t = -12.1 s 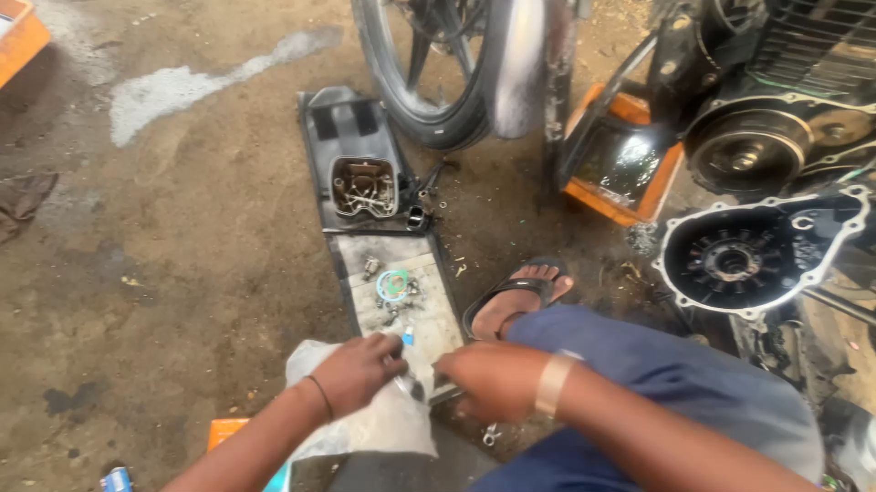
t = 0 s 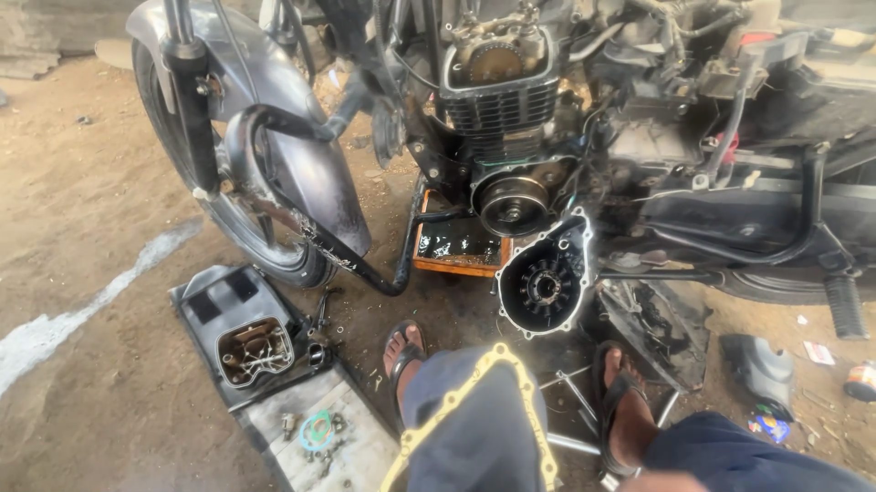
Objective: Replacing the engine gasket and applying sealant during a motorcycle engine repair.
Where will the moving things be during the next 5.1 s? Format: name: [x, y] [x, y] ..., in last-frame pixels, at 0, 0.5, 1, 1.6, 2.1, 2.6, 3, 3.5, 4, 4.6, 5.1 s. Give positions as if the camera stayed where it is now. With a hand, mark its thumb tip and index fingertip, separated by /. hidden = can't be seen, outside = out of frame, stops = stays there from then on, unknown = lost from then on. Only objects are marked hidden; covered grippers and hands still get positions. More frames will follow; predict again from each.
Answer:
yellow engine cover gasket: hidden [502, 434] [512, 433] [510, 433] [502, 442] [492, 446] [488, 445] [483, 442] [480, 442] [472, 440] [474, 437]
sealant tube with blue end: hidden [569, 390] [577, 394] [586, 379] [590, 390] [583, 403] [575, 413] [574, 436] [573, 449] [566, 463] [559, 474]
right hand: outside/[633, 458] [577, 409]/[561, 394] [585, 412]/[571, 398] [597, 399]/[584, 387] [606, 412]/[590, 384] [598, 425]/[579, 391] [598, 436]/[573, 407] [588, 457]/[575, 434] [591, 473]/[585, 450] [587, 491]/[589, 468] outside/[571, 472]

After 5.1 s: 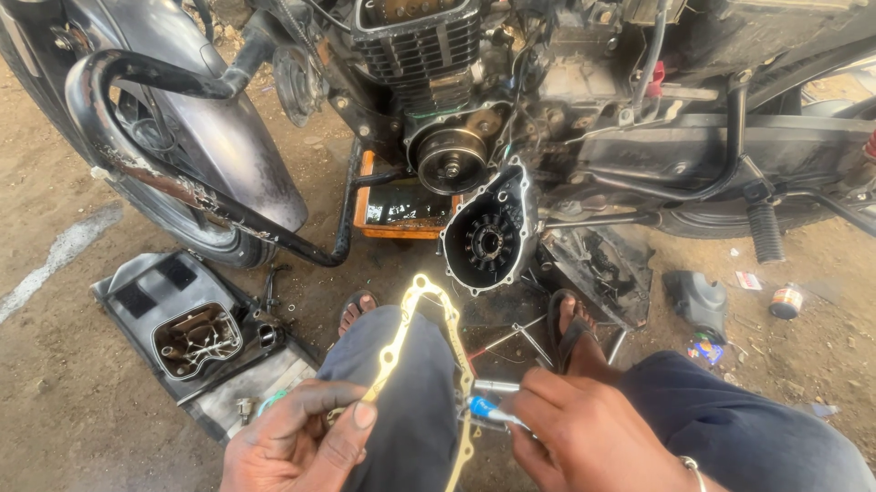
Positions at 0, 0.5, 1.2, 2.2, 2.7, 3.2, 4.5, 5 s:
yellow engine cover gasket: [412, 391] [410, 392] [411, 387] [427, 386] [425, 390] [423, 370] [539, 289] [527, 290]
sealant tube with blue end: [498, 414] [494, 434] [529, 452] [484, 456] [489, 437] [542, 377] [554, 415] [568, 404]
left hand: [363, 414]/[362, 397] [363, 409]/[364, 393] [358, 409]/[362, 394] [379, 410]/[386, 398] [373, 414]/[382, 399] [384, 395]/[385, 378] [489, 308]/[494, 296] [466, 306]/[469, 293]
right hand: [521, 441]/[509, 410] [519, 456]/[523, 440] [553, 470]/[545, 458] [520, 480]/[510, 459] [515, 466]/[515, 448] [558, 404]/[561, 389] [575, 440]/[574, 419] [580, 426]/[582, 403]

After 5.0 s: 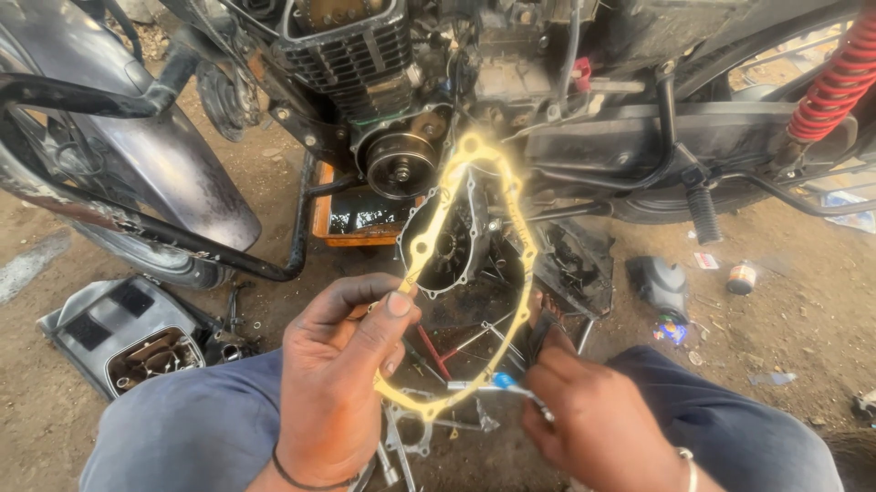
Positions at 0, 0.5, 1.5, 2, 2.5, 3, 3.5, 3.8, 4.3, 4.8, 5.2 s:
yellow engine cover gasket: [460, 283] [453, 310] [461, 304] [438, 306] [439, 334] [458, 367] [469, 381] [463, 376] [470, 375] [467, 375] [462, 370]
sealant tube with blue end: [520, 391] [488, 424] [449, 412] [497, 418] [559, 393] [548, 400] [518, 384] [506, 387] [520, 383] [523, 368] [520, 357]
left hand: [399, 304]/[404, 291] [421, 304]/[431, 297] [432, 308]/[441, 297] [411, 308]/[418, 298] [420, 321]/[425, 319] [442, 358]/[456, 349] [457, 386]/[455, 375] [458, 390]/[459, 380] [457, 386]/[456, 380] [453, 383]/[455, 372] [446, 376]/[449, 366]
right hand: [533, 411]/[533, 389] [517, 439]/[501, 414] [471, 438]/[481, 424] [511, 438]/[518, 420] [558, 406]/[554, 407] [537, 411]/[544, 406] [510, 396]/[518, 383] [498, 403]/[507, 388] [513, 394]/[520, 383] [517, 382]/[515, 367] [518, 371]/[507, 357]

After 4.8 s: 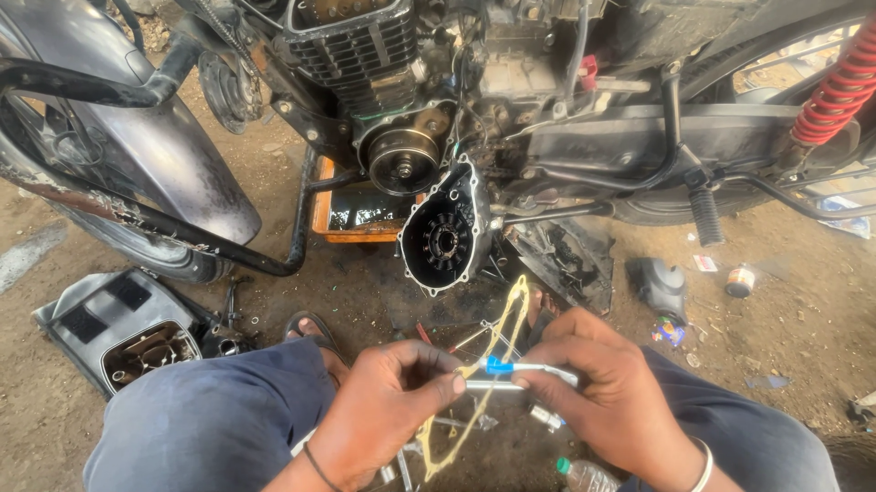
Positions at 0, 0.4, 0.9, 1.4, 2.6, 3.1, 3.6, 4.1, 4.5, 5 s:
yellow engine cover gasket: [474, 376] [468, 371] [469, 371] [465, 377] [475, 379] [448, 358] [453, 348] stops
sealant tube with blue end: [530, 369] [527, 358] [527, 357] [525, 355] [564, 329] [570, 345] [493, 399] [477, 411] [479, 417] [481, 410]
left hand: [460, 383]/[461, 372] [452, 376]/[455, 367] [453, 374]/[456, 367] [453, 376]/[456, 367] [454, 386]/[453, 381] [436, 357]/[440, 351] [443, 358]/[444, 356] [442, 362]/[444, 357] [433, 353]/[436, 349] [430, 353]/[433, 348]
right hand: [524, 384]/[523, 368] [525, 372]/[514, 358] [521, 367]/[510, 355] [524, 365]/[515, 350] [557, 333]/[555, 321] [563, 347]/[563, 336] [489, 405]/[486, 389] [476, 416]/[470, 400] [480, 425]/[472, 415] [480, 419]/[472, 406]

